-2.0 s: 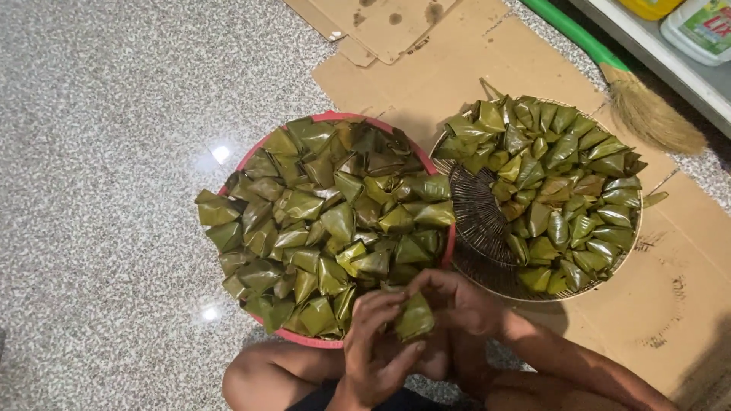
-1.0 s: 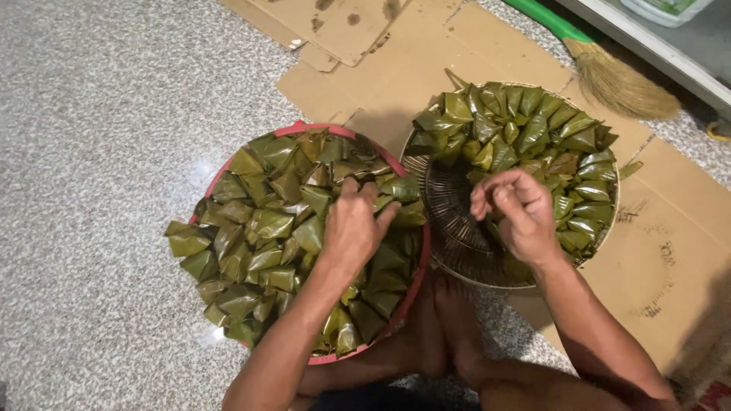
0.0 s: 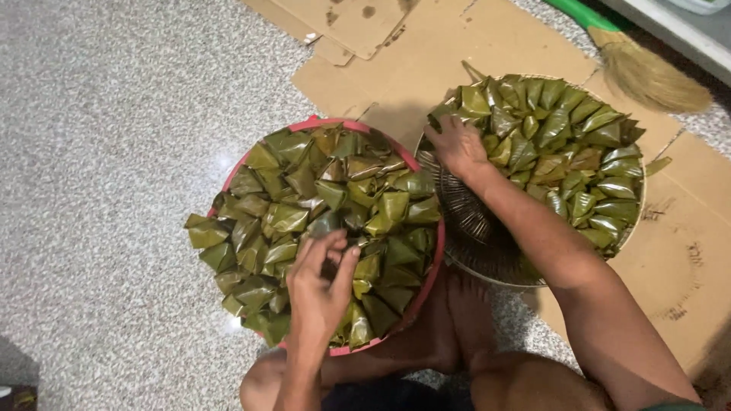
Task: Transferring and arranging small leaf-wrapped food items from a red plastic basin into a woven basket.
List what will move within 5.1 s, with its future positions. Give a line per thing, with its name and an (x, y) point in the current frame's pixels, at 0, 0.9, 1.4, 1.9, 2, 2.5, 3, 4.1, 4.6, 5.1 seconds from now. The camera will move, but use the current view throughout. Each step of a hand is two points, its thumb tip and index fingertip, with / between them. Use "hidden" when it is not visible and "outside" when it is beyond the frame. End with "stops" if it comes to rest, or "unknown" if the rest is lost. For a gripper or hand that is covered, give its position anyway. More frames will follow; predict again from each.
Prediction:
dark green leaf-wrapped parcel: (443, 135) (426, 237) (403, 272) (378, 294) (378, 296) (366, 302) (374, 270) (394, 250) (401, 260) (404, 158)
left hand: (353, 253)/(344, 232) (411, 289)/(396, 245) (379, 294)/(389, 260) (374, 289)/(377, 273) (371, 288)/(364, 264) (377, 310)/(361, 272) (383, 299)/(379, 293) (379, 285)/(380, 276) (381, 271)/(389, 263) (365, 276)/(361, 254)
right hand: (447, 147)/(428, 126) (436, 243)/(458, 198) (433, 293)/(419, 238) (420, 310)/(395, 254) (413, 316)/(398, 258) (402, 319)/(394, 305) (393, 301)/(390, 282) (399, 281)/(387, 255) (418, 285)/(403, 269) (407, 174)/(406, 162)

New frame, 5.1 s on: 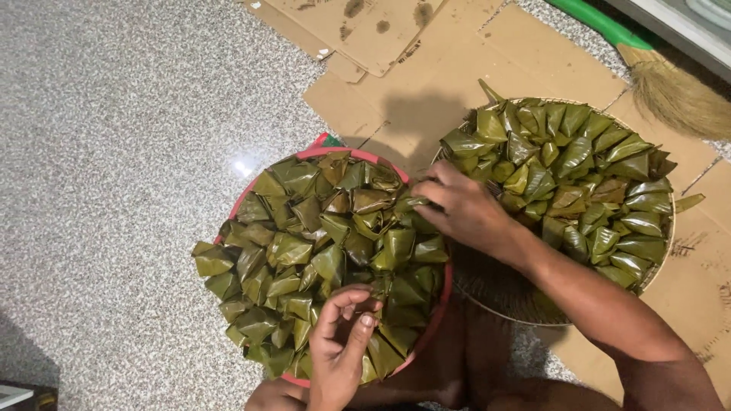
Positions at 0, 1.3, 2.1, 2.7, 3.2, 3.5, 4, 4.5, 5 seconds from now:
glossy green leaf-wrapped parcel: (465, 144) (465, 144) (471, 137) (422, 290) (390, 315) (384, 327) (378, 375) (378, 391) (375, 389)
left hand: (372, 320)/(368, 296) (373, 336)/(369, 311) (390, 341)/(388, 317) (426, 341)/(406, 304) (391, 349)/(393, 329) (395, 355)/(385, 350) (379, 385)/(364, 378) (386, 387)/(380, 386) (390, 396)/(389, 390)
right hand: (418, 206)/(418, 195) (487, 156)/(482, 150) (447, 156)/(456, 131) (448, 323)/(423, 270) (416, 345)/(404, 295) (411, 354)/(395, 315) (402, 389)/(372, 367) (392, 395)/(381, 375) (390, 391)/(385, 382)

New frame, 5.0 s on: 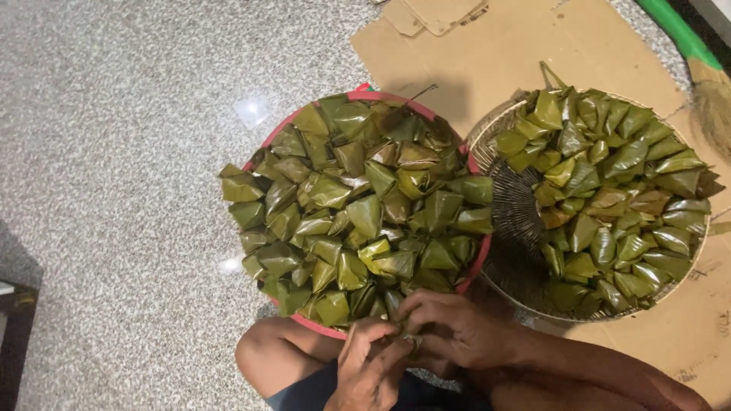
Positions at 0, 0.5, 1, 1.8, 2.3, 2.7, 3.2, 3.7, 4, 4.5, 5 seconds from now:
glossy green leaf-wrapped parcel: (405, 340) (409, 358) (419, 293) (401, 262) stops
olive leaf-wrapped parcel: (508, 143) (508, 143) (508, 143) (508, 143) (508, 143) (512, 145) (516, 148) (519, 151) (549, 147) (439, 295) (436, 303)
left hand: (409, 351)/(412, 345) (392, 349)/(395, 337) (400, 308)/(404, 273) (414, 316)/(409, 273) (414, 316)/(408, 272) (413, 316)/(406, 276) (396, 311)/(390, 288) (395, 314)/(389, 293) (401, 312)/(395, 291) (449, 327)/(428, 269) (426, 325)/(422, 285)
right hand: (414, 346)/(411, 336) (423, 364)/(405, 332) (425, 309)/(408, 280) (418, 251)/(415, 242) (422, 245)/(417, 245) (479, 187)/(490, 200) (514, 145)/(511, 130) (509, 160)/(508, 149) (548, 157)/(567, 142) (466, 313)/(449, 275) (460, 321)/(422, 285)

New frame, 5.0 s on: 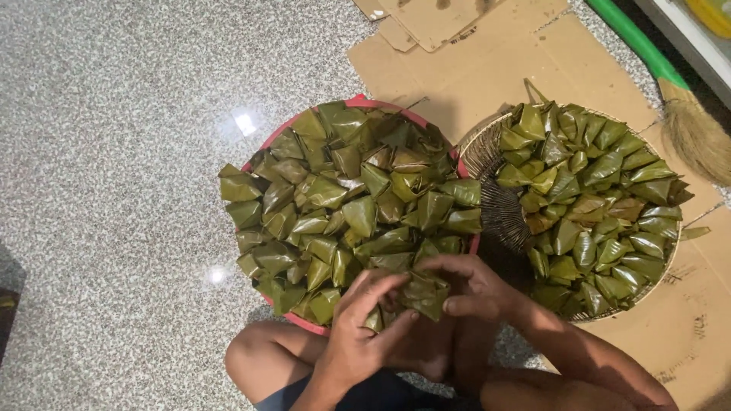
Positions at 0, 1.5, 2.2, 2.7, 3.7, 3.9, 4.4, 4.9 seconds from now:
olive leaf-wrapped parcel: (423, 295) (404, 327) (385, 319) (331, 230) (342, 234) (343, 233) stops
shiny green leaf-wrapped parcel: (512, 176) (512, 176) (512, 176) (512, 176) (512, 176) (512, 176) (512, 176) (525, 158)
left hand: (413, 316)/(410, 276) (391, 339)/(396, 322) (387, 337)/(384, 326) (322, 242)/(331, 231) (302, 306)/(297, 281) (310, 312)/(307, 293) (319, 313)/(317, 303) (375, 322)/(374, 300)
right hand: (446, 311)/(411, 278) (404, 349)/(402, 313) (399, 334)/(386, 317) (342, 219)/(337, 213) (343, 228)/(327, 217) (331, 238)/(327, 213) (516, 187)/(525, 172) (520, 177)/(524, 144)

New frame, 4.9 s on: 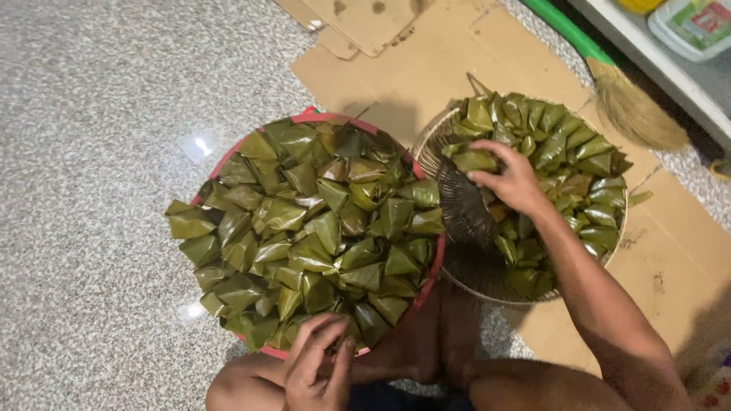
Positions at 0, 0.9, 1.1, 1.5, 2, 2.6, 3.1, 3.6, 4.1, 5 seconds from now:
shiny green leaf-wrapped parcel: (473, 160) (384, 316) (390, 341) (388, 370) (384, 356) (264, 322) (279, 301) (281, 305) stops
light olive leaf-wrapped pyramid parcel: (477, 114) (477, 114) (477, 114) (477, 114) (477, 114) (477, 114) (477, 114) (477, 114) (477, 120) (459, 168)
left hand: (351, 346)/(346, 324) (389, 333)/(374, 308) (386, 352)/(377, 341) (382, 376)/(373, 371) (385, 389)/(378, 374) (304, 363)/(284, 324) (302, 332)/(293, 330) (292, 343)/(292, 331) (280, 343)/(281, 326) (339, 343)/(323, 308)
right hand: (472, 178)/(470, 147) (398, 348)/(377, 282) (399, 367)/(380, 333) (393, 391)/(373, 363) (392, 385)/(379, 345) (393, 370)/(371, 333) (399, 353)/(381, 317) (482, 151)/(487, 144) (470, 130)/(485, 112) (442, 179)/(464, 149)

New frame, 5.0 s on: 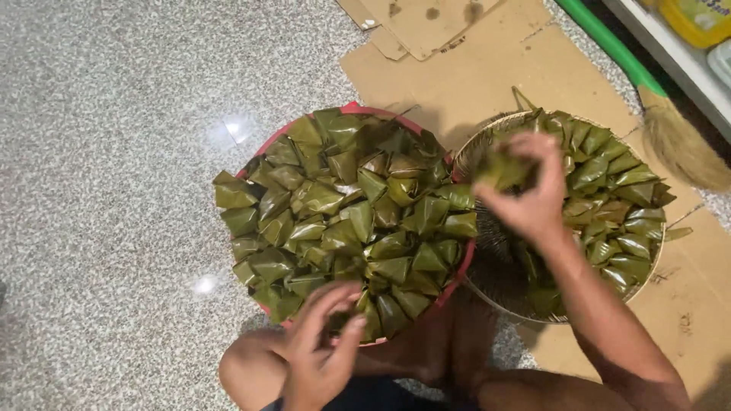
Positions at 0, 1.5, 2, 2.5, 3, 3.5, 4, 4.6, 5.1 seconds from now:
light olive leaf-wrapped pyramid parcel: (504, 169) (393, 274) (400, 274) (391, 280) (391, 302) (400, 300) (397, 312) (390, 280) (375, 294)
left hand: (362, 322)/(352, 286) (401, 302)/(390, 277) (411, 307)/(396, 287) (394, 299)/(355, 263) (397, 305)/(392, 300) (396, 316)/(398, 299) (366, 327)/(380, 303) (380, 300)/(375, 265) (358, 320)/(351, 296)
right hand: (484, 178)/(514, 149) (411, 312)/(400, 259) (409, 302)/(400, 258) (408, 315)/(400, 275) (405, 322)/(397, 280) (421, 308)/(402, 287) (413, 331)/(388, 294) (401, 294)/(383, 263) (394, 300)/(381, 286)

